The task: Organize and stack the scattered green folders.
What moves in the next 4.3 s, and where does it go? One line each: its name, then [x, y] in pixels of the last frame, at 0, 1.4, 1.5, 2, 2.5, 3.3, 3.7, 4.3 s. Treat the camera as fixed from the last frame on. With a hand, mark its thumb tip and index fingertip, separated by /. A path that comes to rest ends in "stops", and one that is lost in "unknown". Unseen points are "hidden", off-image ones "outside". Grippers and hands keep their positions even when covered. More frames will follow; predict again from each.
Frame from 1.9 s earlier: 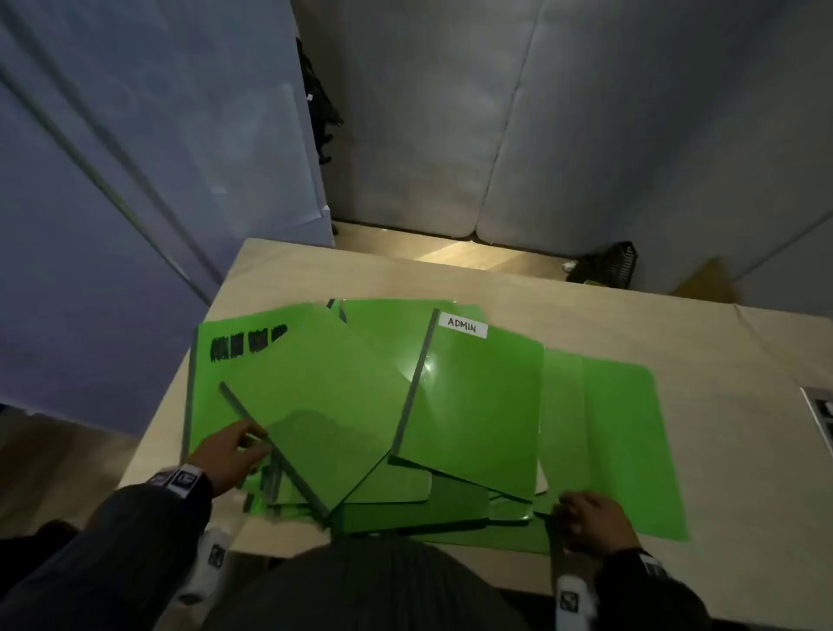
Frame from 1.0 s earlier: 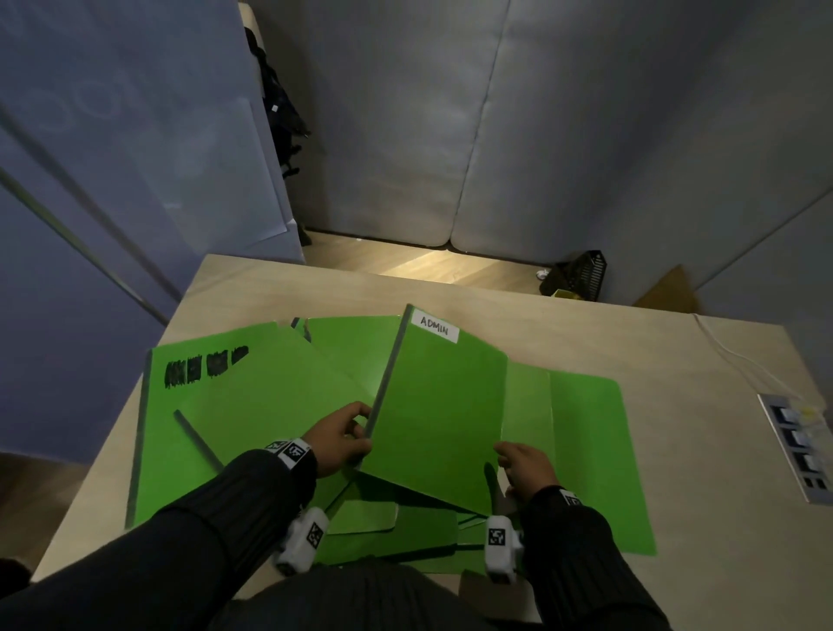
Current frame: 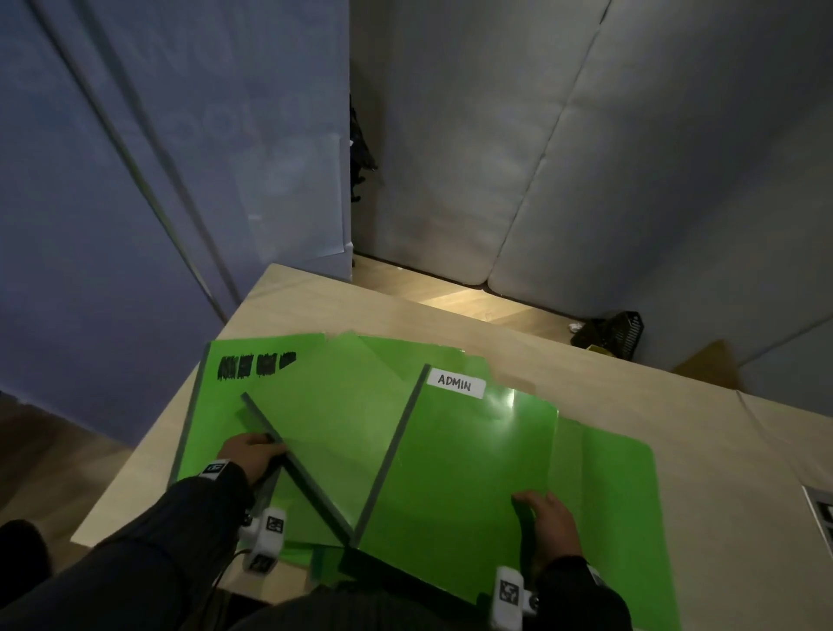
green folder labeled ADMIN: [458, 479] [536, 518] [531, 512] [497, 489] [468, 466] [555, 449] [532, 484] [552, 503]
plain green folder with grey spine: [345, 427] hidden hidden hidden [433, 375] [632, 373] hidden hidden
plain green folder with grey spine: hidden [435, 411] [438, 409] [452, 396] [432, 393] [432, 393] [432, 393] [451, 421]
left hand: [286, 452]/[281, 454] [391, 409]/[334, 362] [410, 423]/[351, 367] [401, 456]/[401, 385] [404, 465]/[398, 407] [484, 416]/[483, 395] [448, 445]/[467, 437] [405, 466]/[389, 390]
right hand: [516, 498]/[512, 495] [593, 544]/[585, 550] [588, 540]/[584, 547] [544, 510]/[544, 512] [511, 489]/[533, 471] [584, 511]/[613, 483] [560, 542]/[561, 520] [602, 547]/[593, 553]

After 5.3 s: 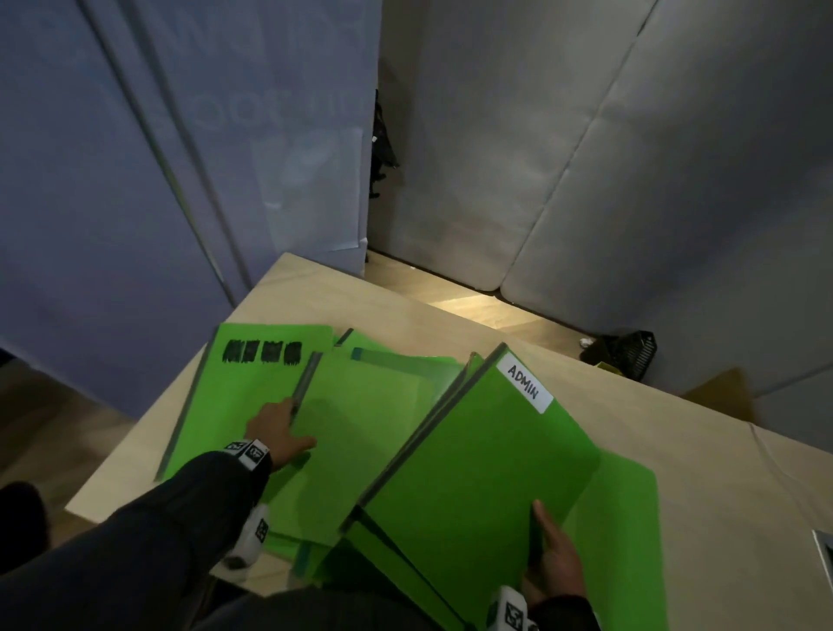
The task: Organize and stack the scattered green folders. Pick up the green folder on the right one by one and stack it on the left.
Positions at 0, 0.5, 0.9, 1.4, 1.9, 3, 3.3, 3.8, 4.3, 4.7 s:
green folder labeled ADMIN: [484, 484] [488, 510] [505, 512] [528, 385] [419, 342] [93, 314] [6, 355] outside [182, 341] hidden
plain green folder with grey spine: [410, 449] [415, 470] [435, 469] hidden hidden hidden hidden hidden hidden hidden
plain green folder with grey spine: [354, 442] [373, 441] [396, 362] [474, 486] [416, 455] [160, 430] [78, 469] outside [158, 461] hidden
green folder with black scribbles: [234, 397] [234, 397] [234, 397] [234, 397] [234, 397] [234, 397] [234, 397] [232, 383] [317, 403] [362, 440]
left hand: [318, 443]/[299, 407] [321, 415]/[321, 412] [321, 321]/[326, 316] [387, 399]/[392, 393] [342, 395]/[339, 395] [54, 410]/[67, 419] outside outside [148, 421]/[159, 427] [318, 392]/[320, 390]
right hand: [523, 504]/[506, 500] [535, 527]/[519, 530] [552, 537]/[535, 538] [555, 479]/[526, 472] [477, 480]/[486, 479] [473, 506]/[508, 492] [361, 442]/[369, 445] [282, 411]/[308, 400] [393, 429]/[410, 414] [437, 488]/[450, 453]

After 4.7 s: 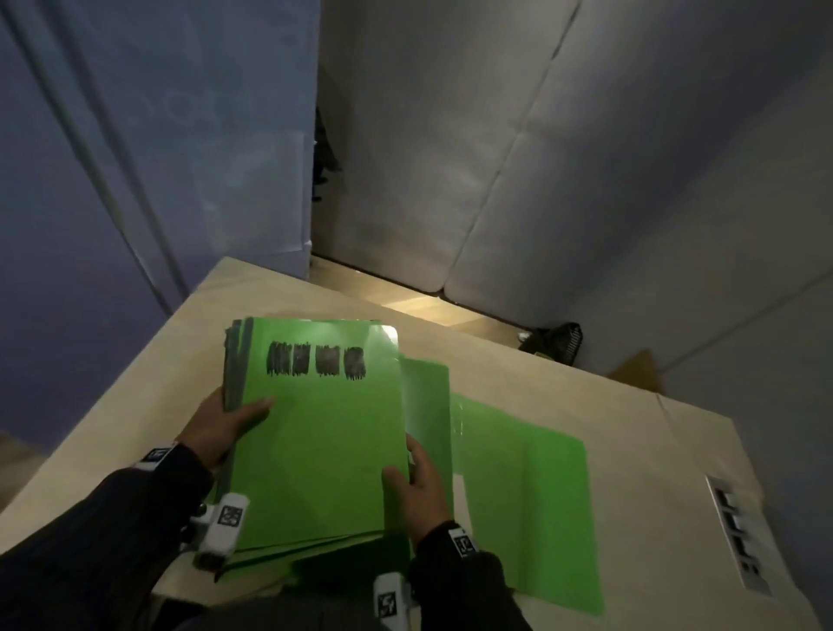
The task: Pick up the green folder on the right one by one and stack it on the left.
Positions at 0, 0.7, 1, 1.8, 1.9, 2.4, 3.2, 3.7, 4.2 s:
green folder with black scribbles: [316, 432] [173, 423] [151, 431] [184, 445] [138, 455] outside [124, 367] hidden hidden
dark green folder with teal spine: [428, 410] [382, 459] [365, 428] [165, 311] [96, 324] outside [146, 326] outside outside
plain green folder with grey spine: [292, 427] [292, 427] [292, 427] [292, 427] [292, 427] [286, 436] [262, 410] [96, 443] outside
green folder labeled H.R: hidden hidden hidden [380, 393] [380, 393] [380, 393] [380, 393] [380, 393] [318, 430]
left hand: [268, 392]/[269, 391] [105, 411]/[111, 423] [56, 422]/[52, 452] [122, 439]/[133, 445] [63, 451]/[73, 471] outside [145, 400]/[168, 435] outside outside
right hand: [391, 472]/[402, 438] [398, 498]/[447, 482] [393, 462]/[397, 439] [356, 449]/[356, 445] [348, 452]/[357, 454] [329, 478]/[379, 443] [321, 422]/[353, 402] [321, 446]/[383, 444] [346, 449]/[365, 449]

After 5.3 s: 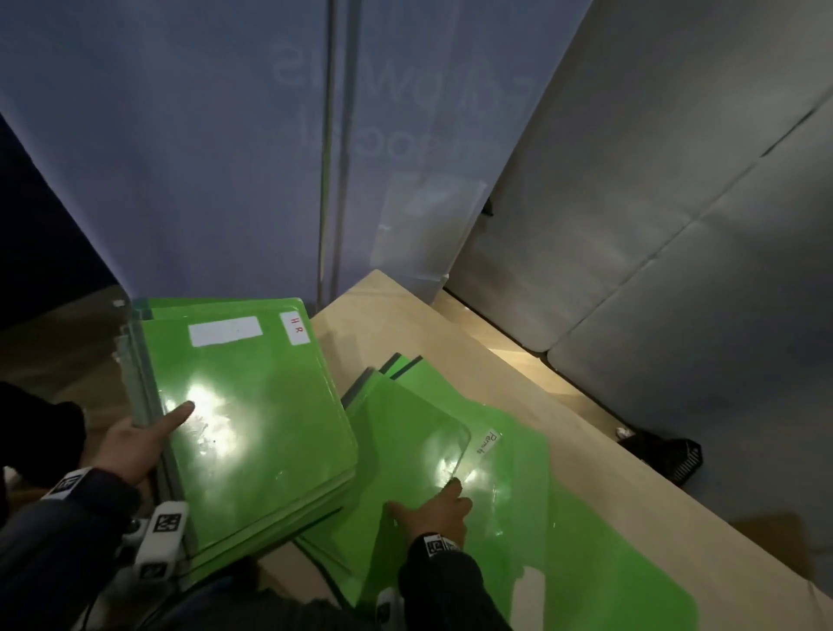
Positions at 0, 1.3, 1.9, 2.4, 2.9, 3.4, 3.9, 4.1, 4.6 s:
dark green folder with teal spine: [195, 303] [229, 308] [140, 306] [132, 291] [279, 298] [359, 292] [147, 278] [91, 275] [95, 265]
plain green folder with grey spine: [397, 468] [272, 434] [225, 423] [223, 408] [285, 419] hidden hidden hidden hidden
green folder labeled I.T: hidden [399, 469] [383, 472] [398, 460] [445, 423] [355, 429] [223, 397] [187, 401] [175, 402]
large green folder with small label: [475, 436] [475, 436] [475, 436] [475, 436] [475, 436] [475, 436] [475, 436] [380, 464] [376, 454]
left hand: [193, 405]/[157, 432] [207, 422]/[202, 429] [154, 411]/[145, 436] [153, 401]/[150, 417] [241, 400]/[242, 412] [305, 424]/[295, 409] [157, 410]/[143, 411] [111, 416]/[98, 417] [92, 432]/[81, 427]
right hand: [383, 506]/[450, 488] [405, 465]/[446, 464] [401, 485]/[458, 467] [418, 485]/[454, 484] [501, 455]/[504, 445] [409, 452]/[443, 420] [442, 464]/[485, 453] [441, 454]/[490, 429] [466, 433]/[494, 420]

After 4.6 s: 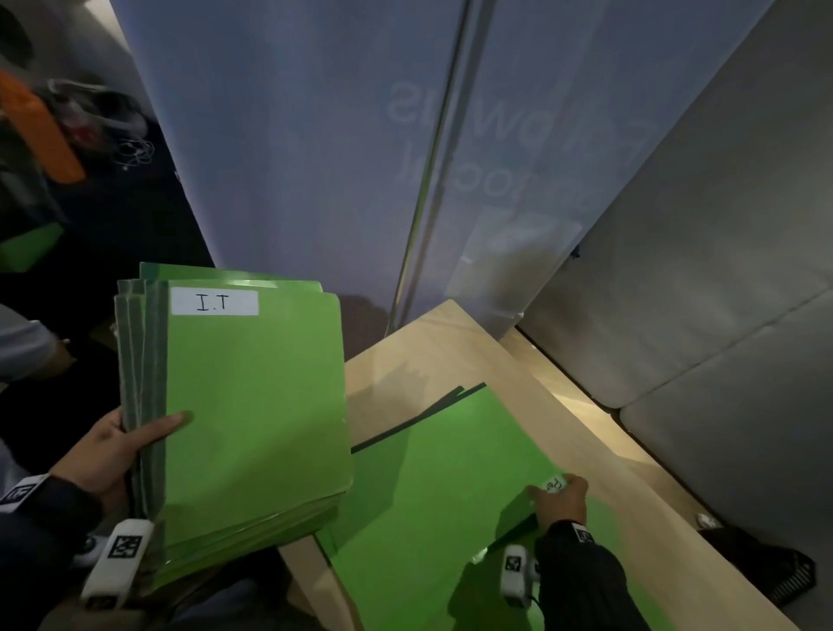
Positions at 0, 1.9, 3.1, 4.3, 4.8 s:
dark green folder with teal spine: [208, 272] [602, 478] [268, 300] [407, 330] [331, 258]
green folder labeled I.T: [250, 406] [543, 560] [265, 438] [354, 478] [298, 399]
large green folder with small label: [440, 514] hidden hidden hidden [350, 238]
large green folder with dark spine: [448, 400] [448, 400] [448, 400] [480, 423] [292, 538]
left hand: [179, 423]/[171, 416] [511, 504]/[507, 444] [240, 431]/[222, 437] [290, 444]/[298, 448] [231, 370]/[231, 368]
right hand: [525, 492]/[558, 483] [615, 604]/[624, 588] [452, 539]/[494, 530] [455, 499]/[438, 479] [489, 560]/[532, 585]

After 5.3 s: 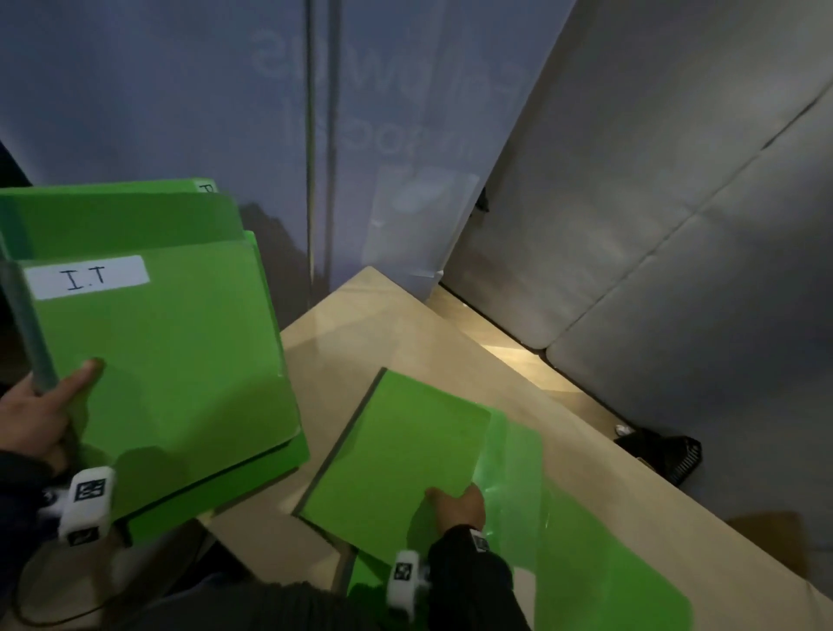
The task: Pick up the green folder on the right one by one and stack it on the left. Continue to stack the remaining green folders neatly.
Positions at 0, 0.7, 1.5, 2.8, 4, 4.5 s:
dark green folder with teal spine: [120, 224] [448, 247] [510, 407] [296, 292] [303, 336] [309, 279]
green folder labeled I.T: [163, 371] [346, 379] hidden hidden hidden hidden
large green folder with small label: [130, 186] [458, 205] [524, 385] hidden hidden hidden
plain green folder with grey spine: [397, 468] [594, 531] outside [284, 452] [283, 480] [285, 441]
large bright green folder with dark spine: hidden [431, 592] [431, 592] [441, 510] [476, 544] [547, 557]
left hand: [77, 371]/[82, 376] [345, 371]/[333, 375] [425, 482]/[429, 429] [240, 432]/[232, 428] [246, 454]/[219, 461] [231, 424]/[225, 416]
right hand: [429, 495]/[472, 487] [521, 499]/[527, 470] [507, 542]/[534, 498] [457, 544]/[496, 539] [521, 601]/[543, 597] [578, 611]/[624, 593]

